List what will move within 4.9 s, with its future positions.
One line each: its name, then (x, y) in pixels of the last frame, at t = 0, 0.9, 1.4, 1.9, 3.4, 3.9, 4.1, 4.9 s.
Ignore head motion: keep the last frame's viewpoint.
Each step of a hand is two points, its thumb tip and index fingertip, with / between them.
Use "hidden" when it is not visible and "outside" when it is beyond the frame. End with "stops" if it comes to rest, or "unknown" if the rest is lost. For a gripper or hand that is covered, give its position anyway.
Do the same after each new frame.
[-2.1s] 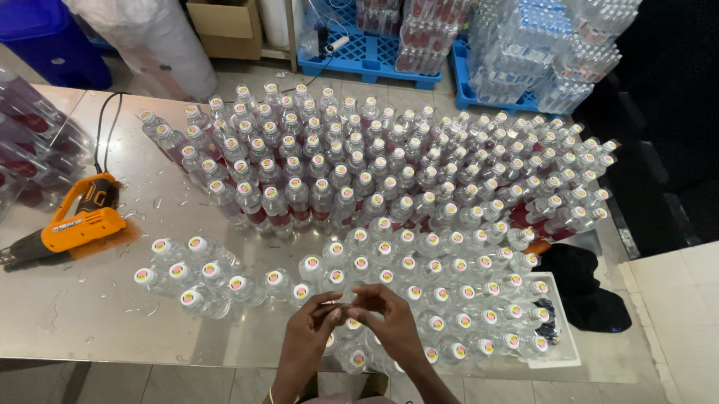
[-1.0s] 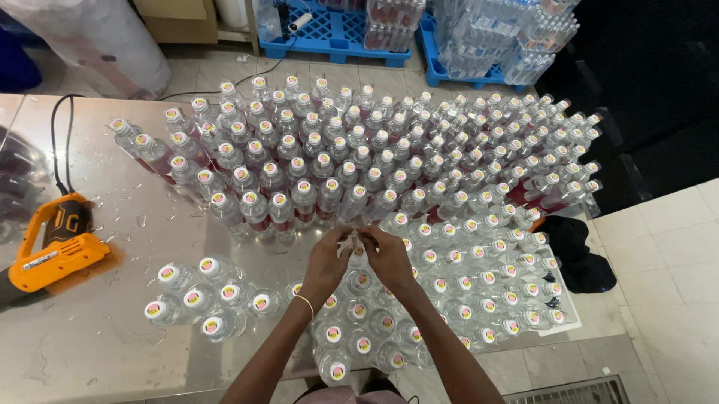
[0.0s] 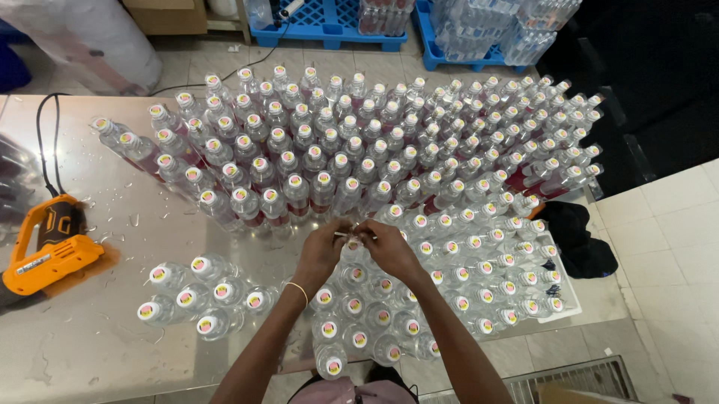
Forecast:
clear shrink seal band: hidden hidden hidden hidden (397, 336) (324, 298) (318, 287) (321, 288)
left hand: (344, 238)/(351, 223) (349, 255)/(354, 234) (339, 256)/(328, 225) (343, 305)/(324, 277) (390, 336)/(382, 320) (321, 306)/(314, 294) (319, 298)/(311, 279) (314, 299)/(316, 276)
right hand: (363, 236)/(356, 233) (492, 273)/(488, 260) (565, 283)/(558, 268) (560, 268)/(557, 261) (409, 358)/(402, 341) (328, 299)/(330, 284) (325, 286)/(323, 277) (331, 292)/(325, 281)

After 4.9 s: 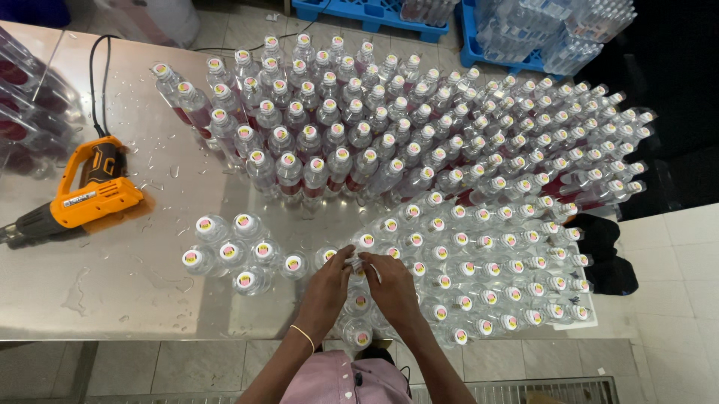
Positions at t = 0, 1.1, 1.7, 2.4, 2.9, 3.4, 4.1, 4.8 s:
white plastic tray of seal bands: (579, 292) (566, 285) (594, 298) (487, 280) (472, 265) (476, 271) stops
clear shrink seal band: hidden hidden hidden hidden hidden hidden (373, 266) (372, 227)
left hand: (348, 270)/(353, 249) (337, 275)/(329, 253) (361, 281)/(355, 260) (351, 289)/(348, 257) (329, 309)/(331, 277) (359, 317)/(365, 297) (370, 268)/(359, 249) (369, 233)/(361, 213)
right hand: (365, 266)/(360, 255) (580, 315)/(569, 321) (603, 334)/(598, 336) (517, 328)/(512, 321) (522, 307)/(538, 297) (490, 268)/(481, 269) (377, 273)/(384, 250) (374, 233)/(382, 216)

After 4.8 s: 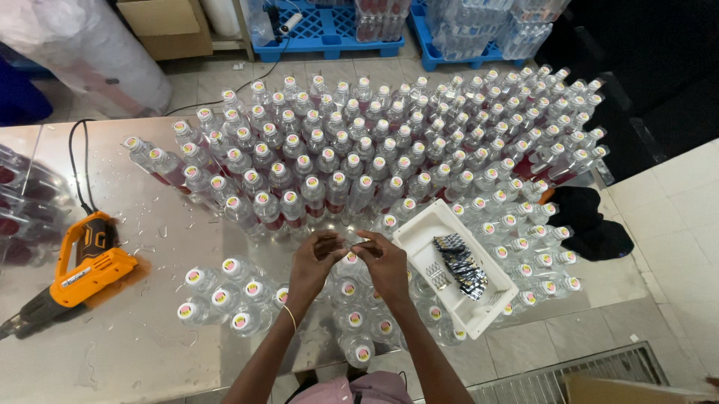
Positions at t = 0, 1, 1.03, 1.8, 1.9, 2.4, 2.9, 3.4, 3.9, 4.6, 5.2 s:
clear shrink seal band: (349, 245) (362, 260) (362, 260) hidden hidden hidden hidden hidden hidden hidden hidden
clear shrink seal band: hidden hidden hidden hidden hidden (423, 268) (323, 299) (311, 271) (314, 271) (314, 279) (314, 281)
left hand: (348, 251)/(337, 234) (358, 271)/(363, 248) (357, 271)/(362, 248) (351, 272)/(356, 246) (350, 273)/(355, 243) (339, 293)/(346, 288) (314, 303)/(306, 294) (309, 280)/(302, 263) (308, 275)/(309, 258) (305, 279)/(310, 267) (319, 295)/(318, 268)
right hand: (353, 251)/(357, 233) (369, 272)/(367, 264) (382, 272)/(380, 264) (459, 249)/(452, 244) (457, 249)/(453, 245) (423, 276)/(425, 274) (331, 307)/(331, 289) (318, 269)/(316, 256) (323, 272)/(312, 261) (323, 270)/(312, 267) (320, 288)/(314, 280)

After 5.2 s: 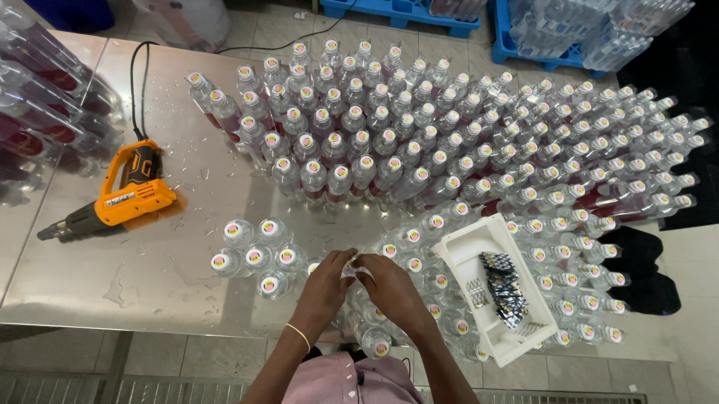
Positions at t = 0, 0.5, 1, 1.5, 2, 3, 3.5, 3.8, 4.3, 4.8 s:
clear shrink seal band: hidden hidden hidden hidden (502, 265) (355, 328) (313, 281) (313, 261) (318, 260) (318, 265)
left hand: (353, 279)/(357, 252) (347, 277)/(355, 250) (352, 274)/(353, 251) (366, 293)/(330, 252) (436, 315)/(438, 296) (347, 323)/(350, 313) (307, 297)/(304, 274) (314, 277)/(310, 248) (313, 266)/(318, 248) (315, 274)/(319, 255)
right hand: (358, 274)/(353, 264) (518, 286)/(514, 269) (507, 269)/(501, 262) (511, 269)/(518, 268) (510, 269)/(514, 265) (369, 336)/(369, 328) (316, 284)/(323, 274) (321, 264)/(320, 249) (325, 265)/(321, 250) (320, 269)/(322, 255)

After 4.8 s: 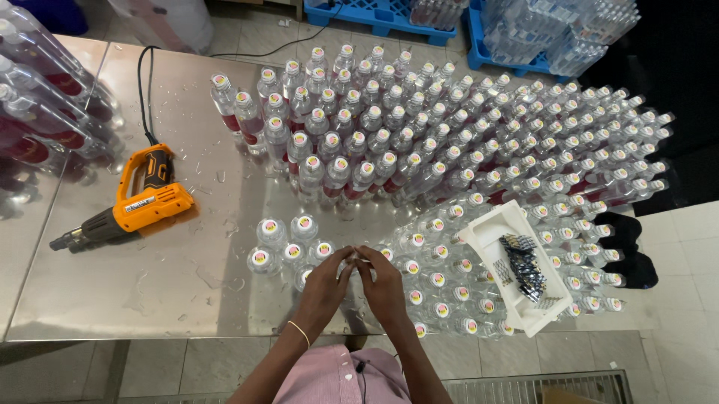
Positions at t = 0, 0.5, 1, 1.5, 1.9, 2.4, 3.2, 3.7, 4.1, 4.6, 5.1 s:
clear shrink seal band: hidden hidden hidden hidden hidden (529, 256) (336, 320) (309, 281) (308, 271) (309, 279) hidden
left hand: (352, 267)/(353, 248) (346, 274)/(343, 251) (355, 268)/(351, 253) (354, 278)/(334, 250) (367, 306)/(360, 294) (405, 315)/(409, 310) (328, 315)/(327, 301) (302, 292)/(299, 278) (308, 283)/(306, 263) (307, 295)/(303, 273) (308, 294)/(300, 270)
right hand: (358, 261)/(357, 248) (355, 270)/(363, 253) (411, 293)/(411, 284) (531, 251)/(524, 237) (537, 250)/(538, 250) (526, 257)/(538, 260) (344, 329)/(340, 318) (315, 287)/(321, 272) (318, 277)/(315, 263) (315, 291)/(312, 284) (331, 306)/(323, 290)

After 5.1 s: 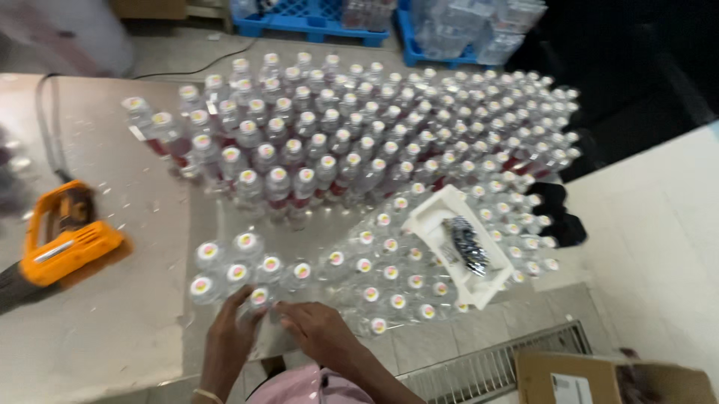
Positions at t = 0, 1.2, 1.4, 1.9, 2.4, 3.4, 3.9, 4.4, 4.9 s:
clear shrink seal band: hidden (333, 303) (298, 314) (267, 275) (264, 256) hidden hidden hidden hidden
left hand: (264, 313)/(251, 290) (318, 312)/(316, 288) (288, 314)/(281, 298) (263, 286)/(252, 271) (267, 269)/(257, 243) (277, 276)/(273, 246) (262, 281)/(269, 250) (266, 285)/(247, 256) (307, 309)/(303, 292)
right hand: (285, 321)/(275, 306) (342, 313)/(336, 313) (310, 331)/(305, 323) (273, 276)/(275, 260) (272, 256)/(262, 246) (285, 267)/(275, 257) (465, 238)/(460, 222) (466, 233)/(460, 227) (465, 231)/(464, 228)

